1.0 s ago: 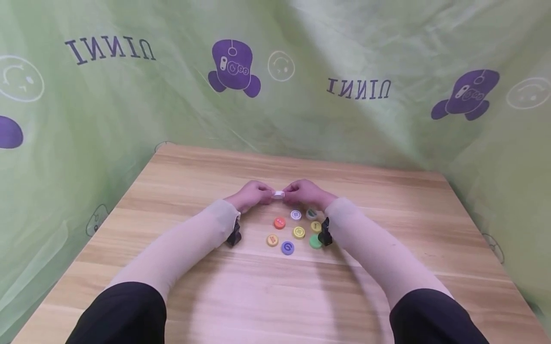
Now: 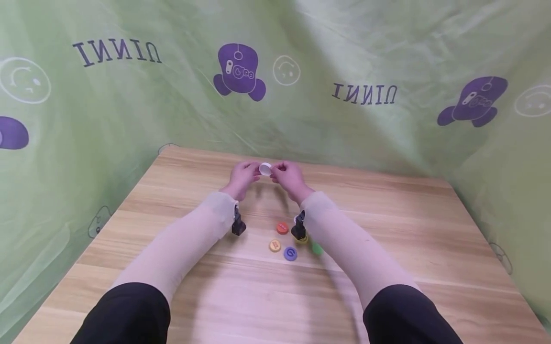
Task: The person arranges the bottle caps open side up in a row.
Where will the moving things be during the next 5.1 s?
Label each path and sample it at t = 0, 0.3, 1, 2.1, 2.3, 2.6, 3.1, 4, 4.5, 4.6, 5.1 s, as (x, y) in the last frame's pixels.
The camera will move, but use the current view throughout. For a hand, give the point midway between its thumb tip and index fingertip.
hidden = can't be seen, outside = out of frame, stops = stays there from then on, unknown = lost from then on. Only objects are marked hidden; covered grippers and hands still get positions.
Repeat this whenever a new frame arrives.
large white bottle cap: (265, 169) (264, 171) (264, 181) stops
red bottle cap: (282, 227) (282, 227) (282, 227) (282, 227) (282, 227) (282, 227) (282, 215) (279, 187) stops
left hand: (260, 164) (258, 166) (260, 175) (262, 193) (270, 206) (279, 222) (280, 220) (277, 183) (275, 173) stops
right hand: (271, 169) (270, 171) (269, 182) (275, 198) (279, 206) (285, 220) (284, 219) (284, 189) stops

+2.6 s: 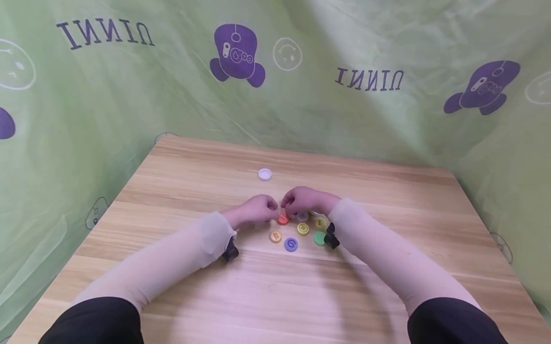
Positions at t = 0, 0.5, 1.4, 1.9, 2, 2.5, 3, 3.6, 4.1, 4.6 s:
red bottle cap: (282, 219) (282, 206) (280, 178) (280, 173) (281, 175) stops
left hand: (279, 214) (281, 212) (277, 174) (275, 163) (275, 163) (278, 166) (264, 167) (289, 200) (306, 206) (308, 202)
right hand: (285, 212) (284, 211) (285, 180) (285, 174) (284, 175) (284, 177) (281, 177) (303, 196) (321, 209) (314, 210)

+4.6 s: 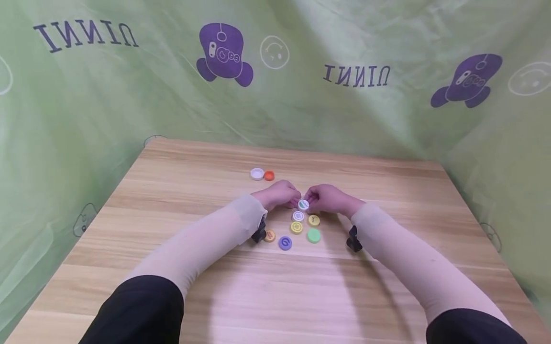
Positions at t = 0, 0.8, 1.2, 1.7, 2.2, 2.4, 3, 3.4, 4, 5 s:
white bottle cap with teal logo: (303, 204) (293, 182) (285, 172) (283, 168) (286, 174) (286, 175) (280, 176) stops
small white printed bottle cap: (298, 216) (298, 216) (298, 216) (298, 216) (298, 216) (298, 216) (298, 216) (298, 216) (298, 216) (295, 200)
left hand: (300, 200) (290, 181) (281, 169) (280, 161) (287, 165) (286, 167) (272, 162) (278, 183) (293, 210) (296, 203)
right hand: (307, 208) (296, 186) (289, 174) (289, 168) (290, 175) (290, 178) (286, 177) (289, 182) (303, 206) (299, 205)

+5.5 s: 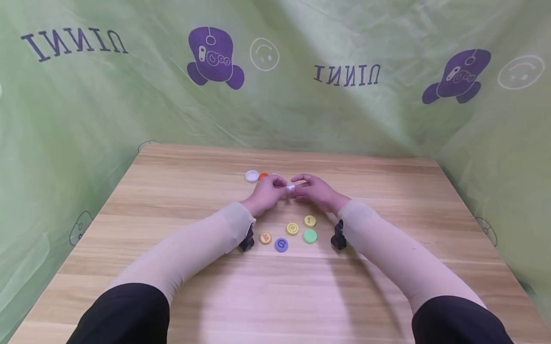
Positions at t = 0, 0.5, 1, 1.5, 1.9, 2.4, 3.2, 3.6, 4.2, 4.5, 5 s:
small white printed bottle cap: (290, 187) (286, 176) stops
yellow bottle cap with dark mark: (310, 221) (310, 221) (310, 221) (310, 221) (310, 221) (310, 221) (310, 221) (310, 221) (311, 219) (309, 216) (304, 199)
left hand: (289, 188) (283, 175) (281, 171) (282, 171) (277, 170) (276, 173) (299, 202) (301, 210) (307, 220) (307, 216) (300, 200)
right hand: (292, 189) (289, 178) (290, 175) (291, 177) (290, 178) (291, 178) (305, 198) (313, 211) (314, 222) (312, 220) (307, 200)

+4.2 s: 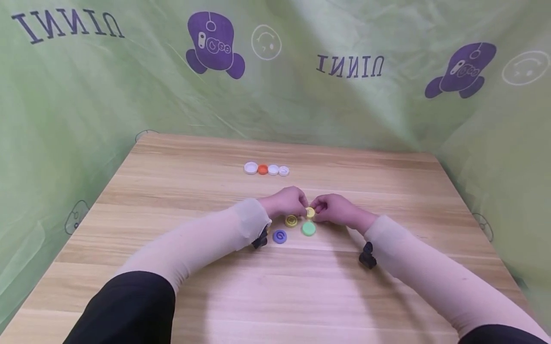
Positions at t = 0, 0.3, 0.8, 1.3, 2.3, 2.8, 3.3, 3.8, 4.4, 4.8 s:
yellow bottle cap with dark mark: (310, 212) (308, 209) (304, 192) (299, 179) (296, 168) (296, 172) stops
left hand: (306, 214) (306, 210) (300, 193) (296, 177) (290, 163) (294, 164) (287, 159) (286, 173) (287, 209) (288, 210)
right hand: (313, 216) (311, 213) (307, 194) (303, 182) (301, 168) (302, 170) (301, 170) (301, 175) (296, 210) (297, 221)

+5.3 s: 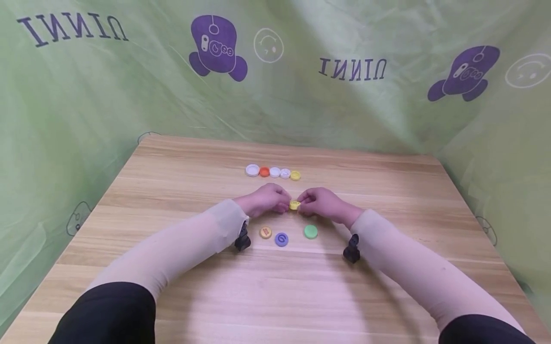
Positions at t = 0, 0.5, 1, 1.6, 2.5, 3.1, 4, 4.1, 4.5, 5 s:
yellow bottle cap with ring logo: (294, 204) (299, 190) (300, 179) (304, 173) (311, 176) (308, 175) stops
left hand: (291, 203) (295, 189) (297, 181) (299, 170) (311, 174) (295, 173) (299, 185) (299, 185) (298, 188) (301, 206)
right hand: (299, 208) (304, 193) (304, 183) (309, 172) (316, 174) (316, 175) (311, 175) (311, 175) (312, 179) (315, 204)

